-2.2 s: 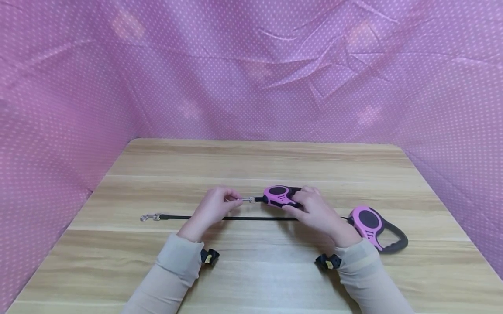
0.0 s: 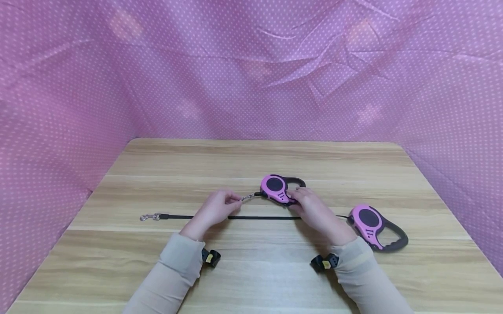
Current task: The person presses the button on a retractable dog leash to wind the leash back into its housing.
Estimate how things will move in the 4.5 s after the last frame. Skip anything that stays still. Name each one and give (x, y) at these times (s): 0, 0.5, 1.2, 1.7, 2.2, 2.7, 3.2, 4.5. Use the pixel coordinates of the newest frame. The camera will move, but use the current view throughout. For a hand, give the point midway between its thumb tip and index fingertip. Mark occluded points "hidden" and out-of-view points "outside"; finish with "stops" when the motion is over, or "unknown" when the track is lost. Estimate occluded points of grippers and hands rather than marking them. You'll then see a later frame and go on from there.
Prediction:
left hand: (239, 202) (239, 200) (239, 193) (238, 191) (235, 191) (227, 193) (219, 195) (193, 209)
right hand: (284, 199) (284, 199) (285, 195) (289, 191) (297, 190) (311, 194) (322, 198) (345, 219)

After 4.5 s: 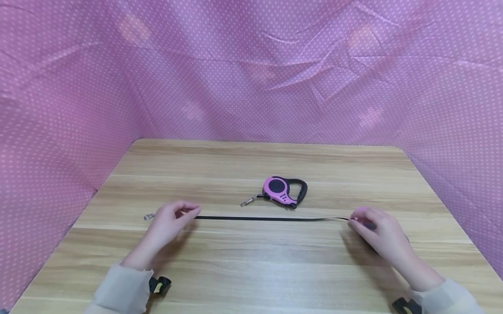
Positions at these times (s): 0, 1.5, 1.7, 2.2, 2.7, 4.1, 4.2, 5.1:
pink and black retractable dog leash: (362, 221) (362, 221) (362, 221) (362, 221) (375, 227) (376, 225) (377, 225) (376, 218)
left hand: (196, 208) (169, 210) (166, 210) (165, 211) (161, 212) (164, 223) (164, 223) (160, 211)
right hand: (346, 219) (369, 243) (370, 246) (368, 248) (368, 250) (370, 245) (370, 244) (376, 235)

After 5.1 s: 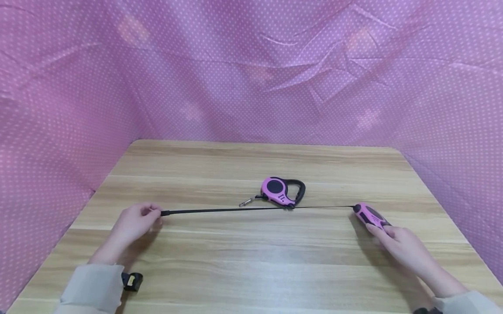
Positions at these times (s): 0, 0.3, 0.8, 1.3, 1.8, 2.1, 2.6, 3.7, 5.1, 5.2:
pink and black retractable dog leash: (373, 218) (373, 218) (373, 218) (372, 217) (373, 210) (368, 206) (363, 205) (354, 204) (343, 207) (343, 206)
right hand: (374, 236) (372, 235) (374, 236) (377, 234) (375, 225) (371, 221) (365, 217) (359, 218) (347, 221) (347, 222)

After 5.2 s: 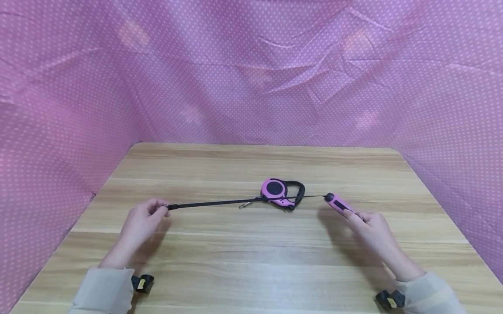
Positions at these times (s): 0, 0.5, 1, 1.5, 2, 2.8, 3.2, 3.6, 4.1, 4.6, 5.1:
pink and black retractable dog leash: (341, 206) (337, 207) (333, 209) (331, 212) (332, 209) (333, 207) (333, 205) (333, 205) (331, 204) (330, 204) (327, 203)
right hand: (346, 222) (344, 223) (340, 224) (331, 221) (336, 223) (340, 219) (342, 216) (341, 216) (340, 215) (339, 213) (336, 209)

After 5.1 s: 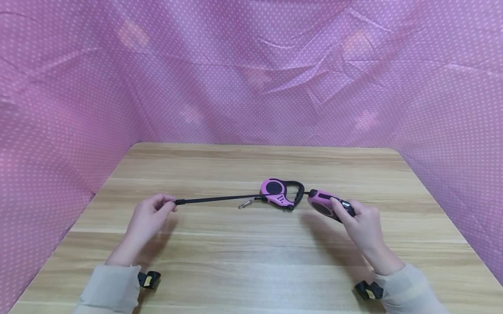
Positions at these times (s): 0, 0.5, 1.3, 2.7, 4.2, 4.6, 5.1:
pink and black retractable dog leash: (326, 204) (324, 202) (321, 199) (316, 197) (310, 199) (307, 199) (306, 201)
left hand: (171, 202) (173, 202) (180, 198) (190, 195) (201, 194) (204, 193) (207, 193)
right hand: (335, 210) (332, 205) (328, 197) (324, 195) (318, 197) stops

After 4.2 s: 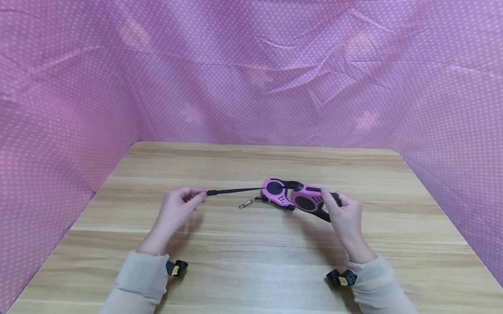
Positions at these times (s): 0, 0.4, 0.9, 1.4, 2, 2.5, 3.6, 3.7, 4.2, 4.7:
pink and black retractable dog leash: (311, 200) (308, 200) (307, 202) (305, 203) (304, 203) (303, 204) (299, 206) (299, 206) (297, 207) (295, 208)
left hand: (202, 194) (205, 194) (208, 194) (213, 194) (219, 191) (225, 192) (231, 196) (231, 196) (234, 198) (236, 199)
right hand: (319, 198) (319, 201) (317, 202) (315, 203) (315, 204) (316, 205) (306, 203) (306, 203) (305, 206) (304, 207)

